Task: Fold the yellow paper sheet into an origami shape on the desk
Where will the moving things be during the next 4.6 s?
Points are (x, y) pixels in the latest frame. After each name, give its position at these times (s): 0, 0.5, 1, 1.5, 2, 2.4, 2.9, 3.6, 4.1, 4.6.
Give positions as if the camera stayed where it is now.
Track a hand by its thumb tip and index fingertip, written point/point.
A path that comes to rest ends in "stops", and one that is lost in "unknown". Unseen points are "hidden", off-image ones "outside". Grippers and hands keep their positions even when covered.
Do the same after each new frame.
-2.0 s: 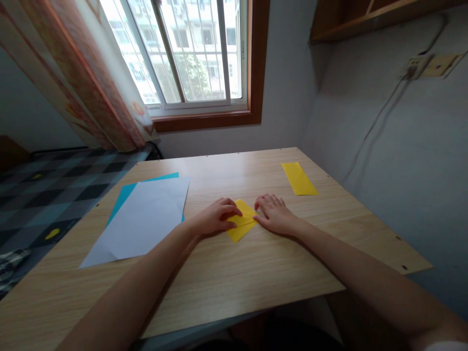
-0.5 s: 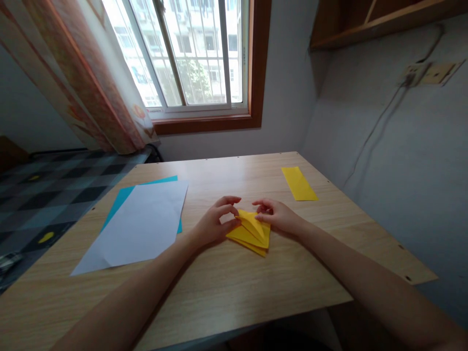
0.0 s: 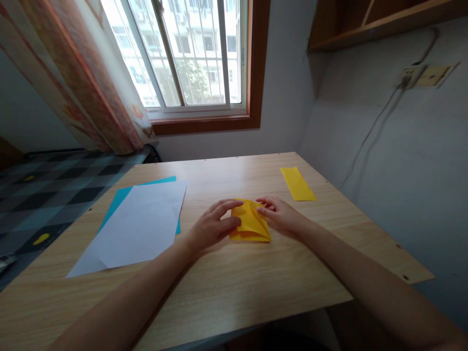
yellow folded origami paper: (249, 221) (252, 212) (249, 212) (247, 215) (246, 215) (246, 215) (247, 215) (250, 213) (250, 212) (251, 209)
left hand: (236, 225)/(240, 227) (240, 219)/(241, 218) (241, 212)/(233, 211) (239, 209)/(232, 210) (239, 208)/(230, 211) (239, 209)/(230, 210) (241, 209)/(230, 202) (240, 208)/(241, 216) (241, 209)/(242, 215) (245, 213)/(245, 215)
right hand: (257, 209)/(254, 203) (258, 212)/(263, 205) (256, 207)/(259, 194) (247, 213)/(243, 206) (246, 213)/(242, 207) (245, 214)/(242, 207) (244, 217)/(242, 207) (247, 215)/(245, 206) (248, 214)/(246, 205) (250, 210)/(248, 202)

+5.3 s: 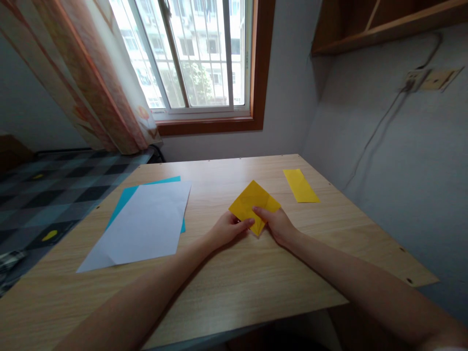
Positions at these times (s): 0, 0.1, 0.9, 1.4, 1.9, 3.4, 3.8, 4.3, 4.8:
yellow folded origami paper: (255, 208) (255, 208) (256, 204) (257, 203) (259, 203) (253, 212) (253, 213) (253, 212) (252, 219)
left hand: (255, 221)/(254, 222) (255, 221)/(253, 223) (256, 224)/(255, 229) (255, 227)/(258, 229) (257, 230)/(260, 229) (242, 205)/(237, 214) (239, 203)/(236, 215) (240, 205)/(236, 214) (241, 210)/(241, 206)

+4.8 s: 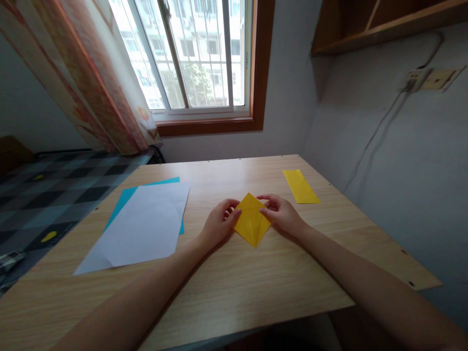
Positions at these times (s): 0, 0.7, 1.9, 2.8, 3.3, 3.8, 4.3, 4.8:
left hand: (240, 211)/(241, 208) (252, 238)/(253, 212) (243, 242)/(244, 229) (242, 235)/(241, 233) (243, 234)/(245, 233) (246, 230)/(242, 223) (234, 221)/(241, 211) (232, 216)/(241, 206)
right hand: (260, 210)/(256, 200) (262, 216)/(257, 211) (273, 227)/(265, 226) (264, 233)/(262, 235) (266, 224)/(252, 220) (262, 217)/(254, 214) (258, 218)/(251, 213) (258, 212)/(251, 208)

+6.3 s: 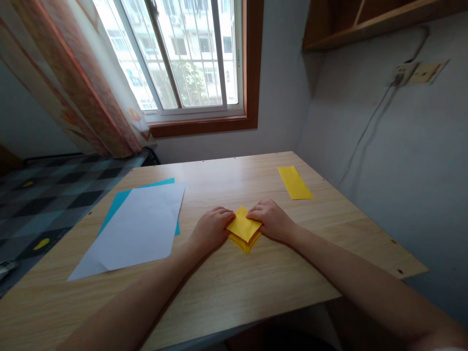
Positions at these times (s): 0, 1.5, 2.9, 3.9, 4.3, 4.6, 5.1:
left hand: (227, 227)/(237, 222) (233, 220)/(237, 222) (246, 238)/(246, 224) (246, 243)/(245, 220) (245, 232)/(245, 221) (246, 233)/(245, 225) (247, 235)/(252, 224)
right hand: (254, 225)/(248, 222) (264, 217)/(257, 218) (252, 217)/(253, 216) (249, 242)/(252, 218) (254, 219)/(252, 218) (253, 217)/(249, 205) (254, 214)/(250, 205)

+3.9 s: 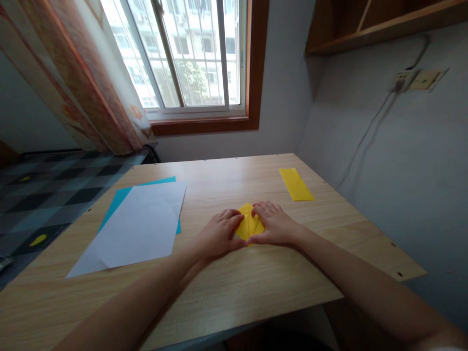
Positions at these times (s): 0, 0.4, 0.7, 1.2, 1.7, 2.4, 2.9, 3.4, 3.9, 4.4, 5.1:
left hand: (248, 243)/(247, 220) (247, 232)/(247, 221) (248, 233)/(246, 225) (249, 235)/(254, 224) (246, 237)/(255, 226) (250, 235)/(254, 231) (250, 235)/(251, 217) (250, 235)/(253, 220) (251, 235)/(252, 220) (250, 234)/(253, 220) (248, 233)/(248, 224)
right hand: (250, 242)/(253, 219) (255, 219)/(253, 218) (255, 218)/(251, 206) (256, 214)/(251, 205) (259, 211)/(253, 213) (259, 216)/(251, 219) (255, 219)/(250, 221) (261, 216)/(256, 218) (262, 221)/(259, 221) (261, 227)/(255, 219) (267, 214)/(258, 208)

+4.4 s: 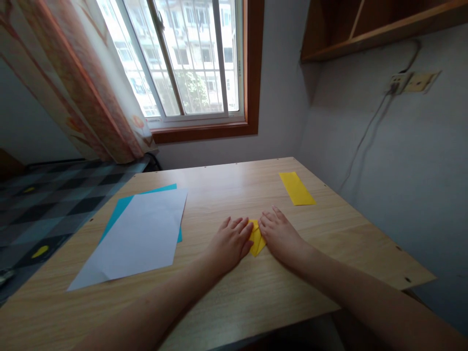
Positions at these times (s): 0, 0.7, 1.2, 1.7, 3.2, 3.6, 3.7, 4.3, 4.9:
left hand: (252, 241)/(255, 226) (250, 239)/(250, 230) (250, 240)/(249, 232) (251, 238)/(252, 232) (250, 239)/(252, 224) (247, 241)/(249, 225) (247, 241)/(247, 222) (249, 241)/(248, 220) (248, 241)/(248, 218)
right hand: (263, 232)/(257, 225) (269, 219)/(259, 213) (265, 224)/(255, 222) (257, 225)/(248, 221) (265, 222)/(252, 221) (262, 223)/(255, 220) (260, 219)/(259, 220) (262, 215)/(255, 217) (258, 215)/(268, 225)

